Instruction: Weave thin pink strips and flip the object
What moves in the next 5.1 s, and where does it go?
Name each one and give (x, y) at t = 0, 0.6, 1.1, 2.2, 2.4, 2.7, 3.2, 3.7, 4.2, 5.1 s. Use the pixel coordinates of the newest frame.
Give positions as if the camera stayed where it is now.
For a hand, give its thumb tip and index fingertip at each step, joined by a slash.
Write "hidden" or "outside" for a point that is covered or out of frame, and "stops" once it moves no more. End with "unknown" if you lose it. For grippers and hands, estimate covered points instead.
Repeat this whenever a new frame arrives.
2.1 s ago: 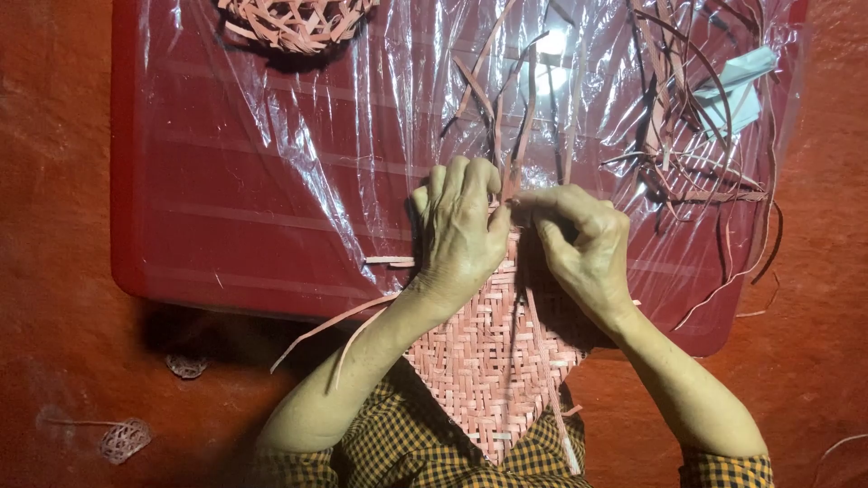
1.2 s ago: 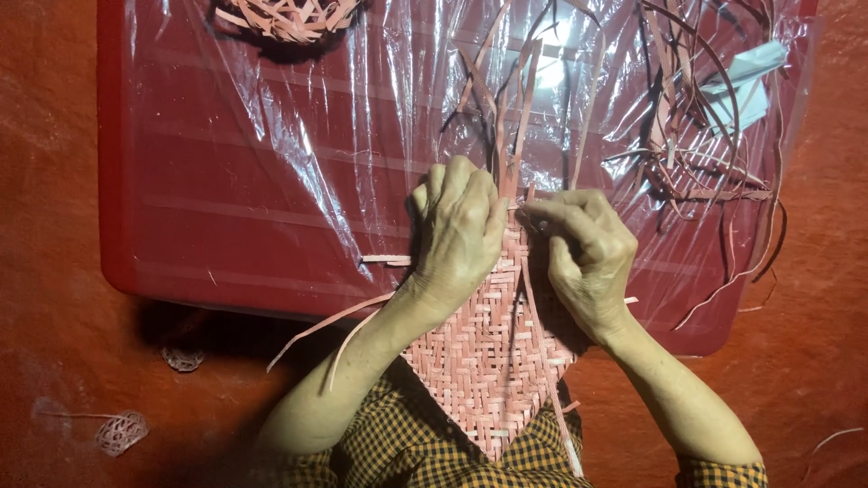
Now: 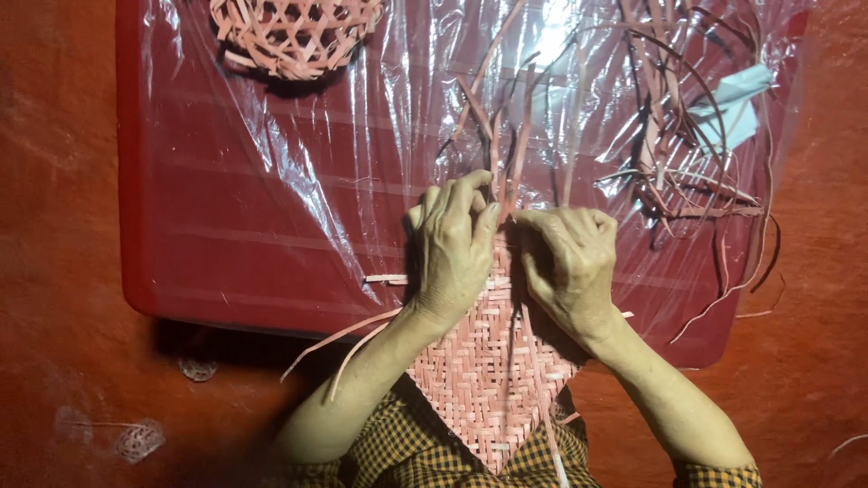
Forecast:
pink woven diamond-shaped mat with loose strip ends: (496, 342) (499, 340) (496, 341) (497, 340) (498, 347) (500, 348) (503, 359) (500, 368) (502, 372) (523, 412)
left hand: (493, 209)/(489, 187) (497, 213)/(500, 214) (490, 222)/(501, 221) (488, 230)/(484, 234) (486, 240)/(481, 248) (485, 242)/(484, 245) (481, 253)/(492, 238) (472, 241)/(472, 234) (466, 259)/(462, 251) (517, 322)/(527, 302)
right hand: (528, 247)/(521, 223) (522, 231)/(518, 221) (515, 224)/(521, 216) (514, 226)/(513, 234) (505, 242)/(513, 234) (508, 239)/(508, 236) (517, 244)/(521, 249) (508, 257)/(512, 260) (517, 264)/(522, 262) (533, 315)/(568, 337)

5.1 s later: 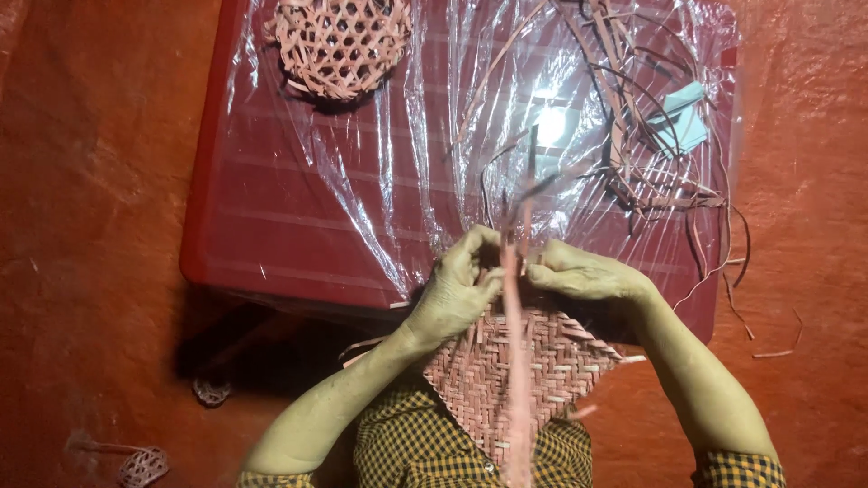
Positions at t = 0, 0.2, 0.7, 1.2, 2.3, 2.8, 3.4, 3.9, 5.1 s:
pink woven diamond-shaped mat with loose strip ends: (511, 355) (513, 356) (514, 355) (511, 351) (514, 342) (516, 338) stops
left hand: (504, 278)/(509, 255) (516, 284)/(521, 260) (511, 291)/(527, 267) (509, 281)/(514, 275) (513, 281)/(514, 280) (504, 273)/(511, 275) (523, 258)/(516, 275) (516, 266)/(515, 251) (525, 265)/(528, 255)
right hand: (517, 271)/(550, 296) (521, 295)/(562, 309) (531, 307)/(554, 315) (531, 284)/(561, 302) (511, 298)/(521, 242) (548, 263)/(538, 267) (549, 265)/(540, 269) (548, 267)/(538, 269) (551, 224)/(556, 221)

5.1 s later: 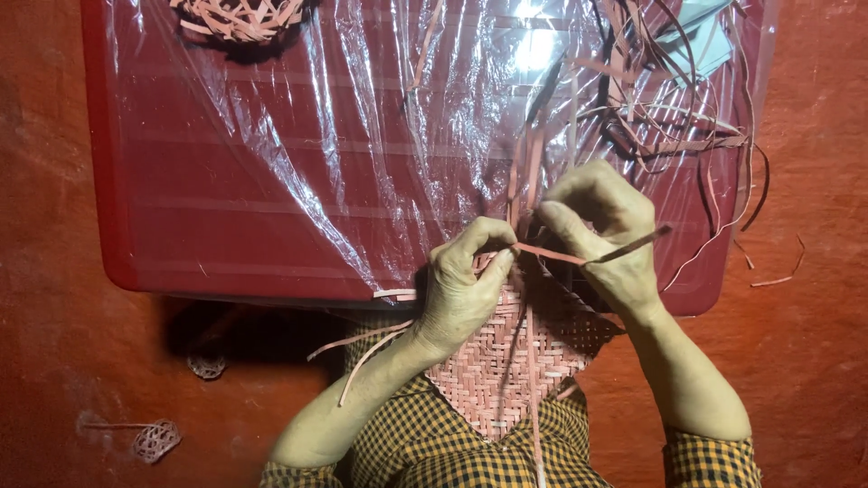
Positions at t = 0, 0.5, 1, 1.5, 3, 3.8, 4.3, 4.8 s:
left hand: (510, 252)/(513, 242) (514, 253)/(515, 246) (509, 255)/(513, 244) (505, 251)/(514, 252) (515, 244)/(509, 247) (515, 235)/(509, 236) (507, 234)/(503, 230) (514, 237)/(507, 231)
right hand: (541, 201)/(547, 197) (539, 203)/(545, 196) (516, 281)/(517, 278) (558, 271)/(559, 252) (539, 245)/(563, 254) (543, 197)/(532, 161) (656, 263)/(673, 233) (570, 240)/(565, 236)

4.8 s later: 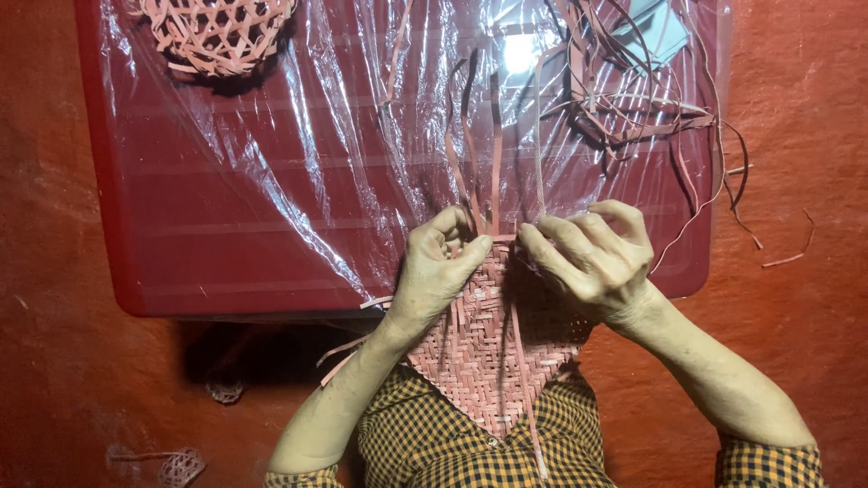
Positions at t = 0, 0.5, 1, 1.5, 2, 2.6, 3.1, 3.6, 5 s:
pink woven diamond-shaped mat with loose strip ends: (494, 331) (496, 330) (477, 329) (490, 328) (485, 329) (479, 331) (483, 327) (483, 326) (475, 313)
left hand: (487, 240)/(480, 235) (492, 246)/(487, 237) (490, 246)/(479, 243) (478, 243)/(480, 237) (463, 248)/(456, 243) (462, 239)/(461, 242) (485, 242)/(481, 244) (486, 243)/(480, 236) (479, 220)/(468, 232)
right hand: (531, 237)/(530, 234) (531, 237)/(533, 251) (531, 234)/(531, 226) (523, 246)/(535, 265) (488, 267)/(515, 291) (492, 274)/(503, 284) (485, 260)/(504, 281) (494, 272)/(505, 279) (495, 294)/(476, 285)

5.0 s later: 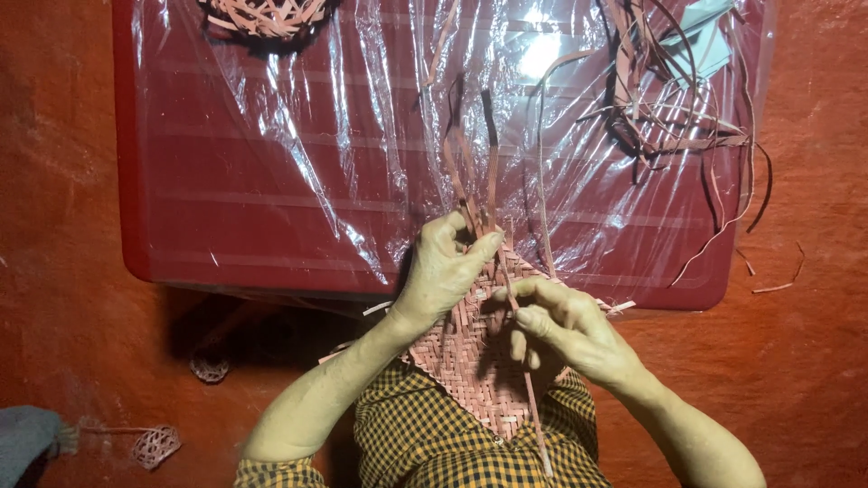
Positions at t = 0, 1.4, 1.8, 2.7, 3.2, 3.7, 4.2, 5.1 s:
left hand: (505, 236)/(492, 247) (502, 243)/(501, 247) (471, 192)/(436, 164) (479, 217)/(490, 206) (479, 216)/(487, 210) (472, 212)/(478, 209) stops
right hand: (517, 313)/(495, 300) (516, 301)/(495, 302) (514, 285)/(492, 280) (500, 284)/(482, 297) (513, 259)/(514, 250) (491, 173)/(498, 169) (471, 184)/(480, 180) (476, 197)/(494, 205)

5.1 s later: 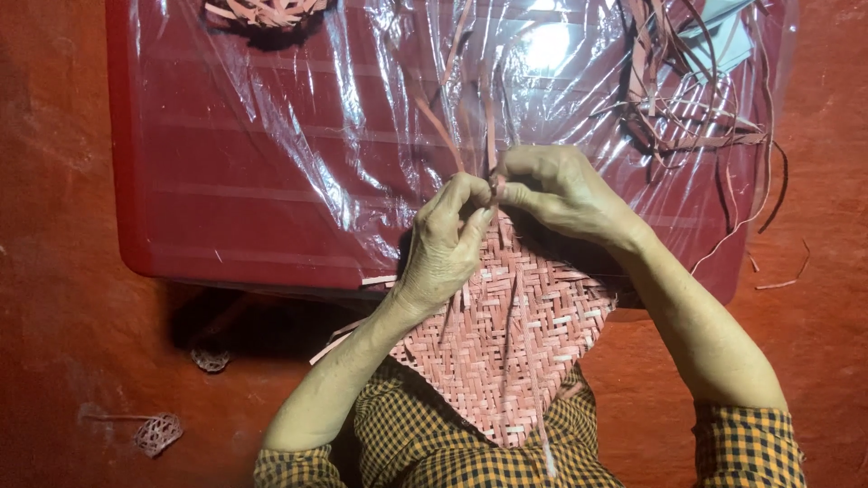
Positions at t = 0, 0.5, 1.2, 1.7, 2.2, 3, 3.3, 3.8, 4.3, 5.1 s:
pink woven diamond-shaped mat with loose strip ends: (495, 319) (491, 323) (487, 322) (490, 320) (490, 320) (487, 333) stops
left hand: (483, 207)/(487, 207) (487, 208)/(488, 201) (487, 207)/(489, 197) (487, 204)/(491, 191) (489, 208)/(497, 187) (508, 237)/(519, 227) (509, 232)/(519, 231) (518, 239)/(498, 263) (507, 242)/(521, 217) (504, 211)/(504, 217)
right hand: (487, 190)/(505, 198) (516, 243)/(532, 248) (518, 251)/(511, 256) (519, 316)/(521, 322) (512, 318)/(523, 326) (499, 333)/(510, 343) (500, 334)/(513, 343) (502, 333)/(511, 342) (508, 344)/(529, 346) (525, 348)/(547, 353)

